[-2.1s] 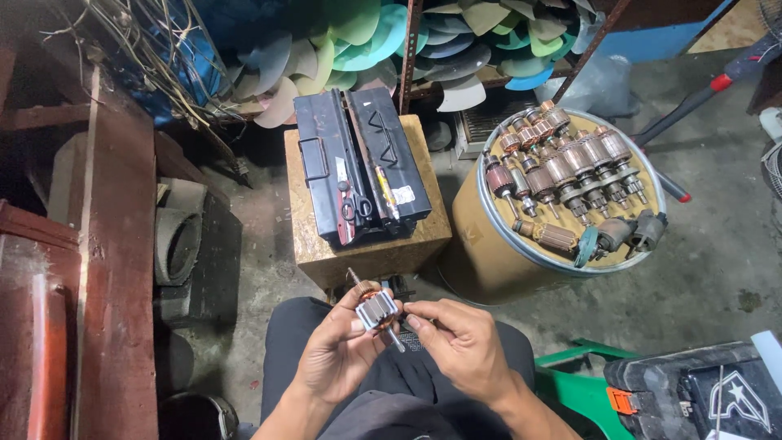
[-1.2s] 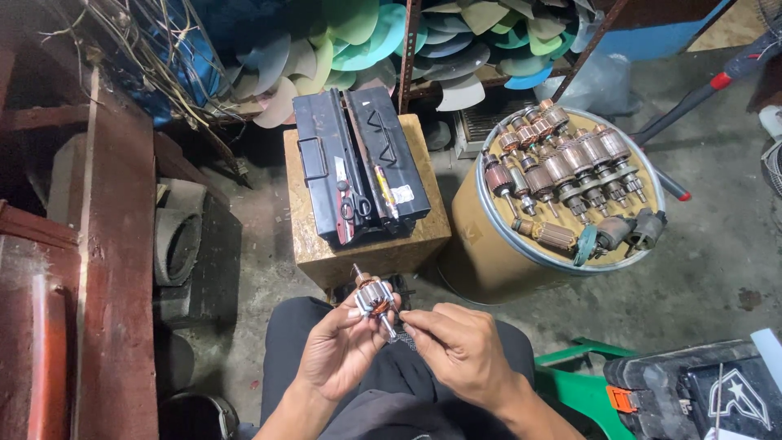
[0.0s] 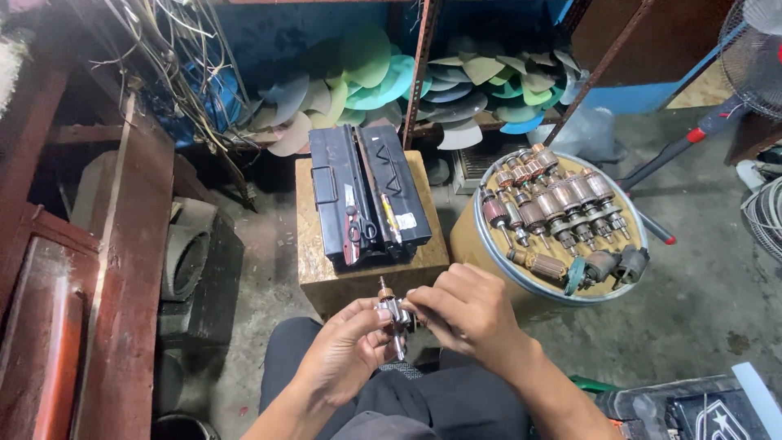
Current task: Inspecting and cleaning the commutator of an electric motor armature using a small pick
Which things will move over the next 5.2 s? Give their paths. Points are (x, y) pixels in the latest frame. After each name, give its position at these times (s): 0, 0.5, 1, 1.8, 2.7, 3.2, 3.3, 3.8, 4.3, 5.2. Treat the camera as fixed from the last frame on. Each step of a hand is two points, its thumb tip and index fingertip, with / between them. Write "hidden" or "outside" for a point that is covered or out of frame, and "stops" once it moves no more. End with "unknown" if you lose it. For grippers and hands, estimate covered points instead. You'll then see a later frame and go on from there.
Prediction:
small motor armature with copper windings and white slot liners: (392, 314) (392, 322) (395, 331) (399, 336) (384, 320) (384, 317) (385, 316) (387, 315) (393, 325) (394, 331)
left hand: (389, 313)/(384, 307) (391, 325)/(385, 314) (395, 340)/(395, 312) (390, 351)/(398, 322) (373, 331)/(385, 300) (373, 330)/(384, 301) (372, 329)/(388, 304) (375, 321)/(385, 299) (391, 326)/(384, 321) (395, 333)/(388, 322)
right hand: (410, 302)/(413, 297) (409, 302)/(418, 303) (413, 312)/(423, 318) (425, 318)/(438, 331) (419, 333)/(412, 319) (422, 340)/(415, 329) (421, 342)/(414, 331) (417, 344)/(412, 336) (415, 327)/(413, 319) (416, 313)/(421, 312)

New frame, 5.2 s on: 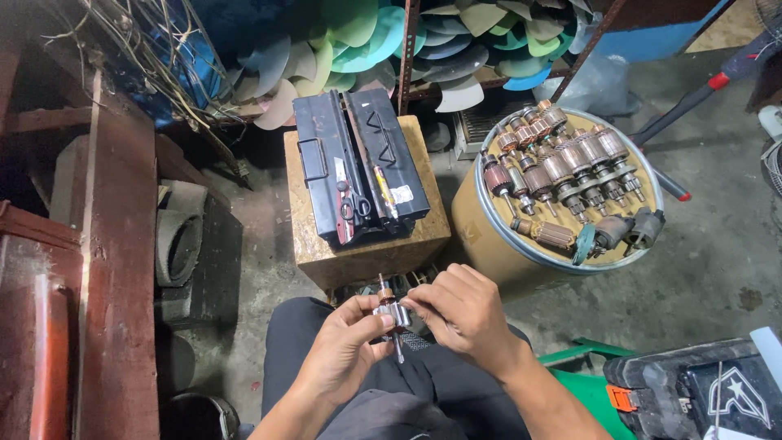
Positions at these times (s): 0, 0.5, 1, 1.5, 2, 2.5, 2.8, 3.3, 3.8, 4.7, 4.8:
small motor armature with copper windings and white slot liners: (390, 314) (392, 319) (393, 326) (391, 328) (378, 313) (378, 300) (383, 304) (386, 310) (390, 318) (392, 327) (391, 327)
left hand: (390, 317)/(382, 305) (393, 333)/(390, 301) (385, 342)/(392, 310) (383, 345)/(385, 308) (367, 326)/(380, 292) (367, 309)/(376, 284) (376, 306)/(380, 295) (385, 313)/(378, 306) (390, 324)/(386, 303) (384, 343)/(389, 311) (385, 342)/(389, 311)
right hand: (408, 300)/(414, 298) (405, 298)/(419, 302) (419, 306)/(428, 315) (415, 311)/(426, 319) (416, 322)/(404, 310) (410, 331)/(407, 326) (408, 331)/(401, 323) (410, 312)/(405, 309) (404, 301)/(410, 300) (417, 309)/(428, 320) (417, 310)/(427, 319)

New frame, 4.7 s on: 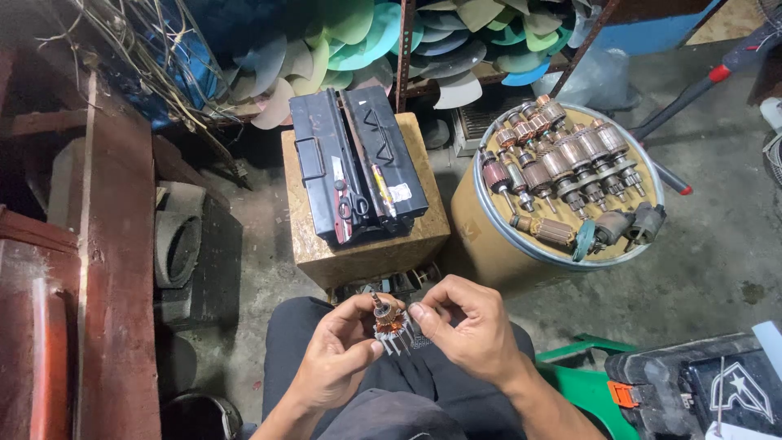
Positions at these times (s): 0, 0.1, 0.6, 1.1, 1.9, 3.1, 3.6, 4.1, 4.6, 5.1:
small motor armature with copper windings and white slot liners: (390, 326) (389, 326) (388, 329) (375, 312) (371, 301) (386, 308) (388, 312) (394, 323) (395, 330) (389, 331)
left hand: (382, 343)/(387, 310) (383, 342)/(387, 310) (378, 344)/(381, 309) (363, 324)/(377, 290) (359, 315)/(367, 284) (384, 315)/(379, 302) (389, 319)/(385, 300) (391, 340)/(391, 305) (386, 351)/(391, 317) (381, 348)/(386, 315)
right hand: (415, 307)/(426, 319) (415, 309)/(425, 318) (412, 310)/(424, 322) (412, 323)/(404, 312) (409, 334)/(402, 325) (406, 309)/(404, 304) (403, 305)/(406, 302) (412, 301)/(430, 308) (420, 311)/(437, 323) (417, 313)/(434, 328)

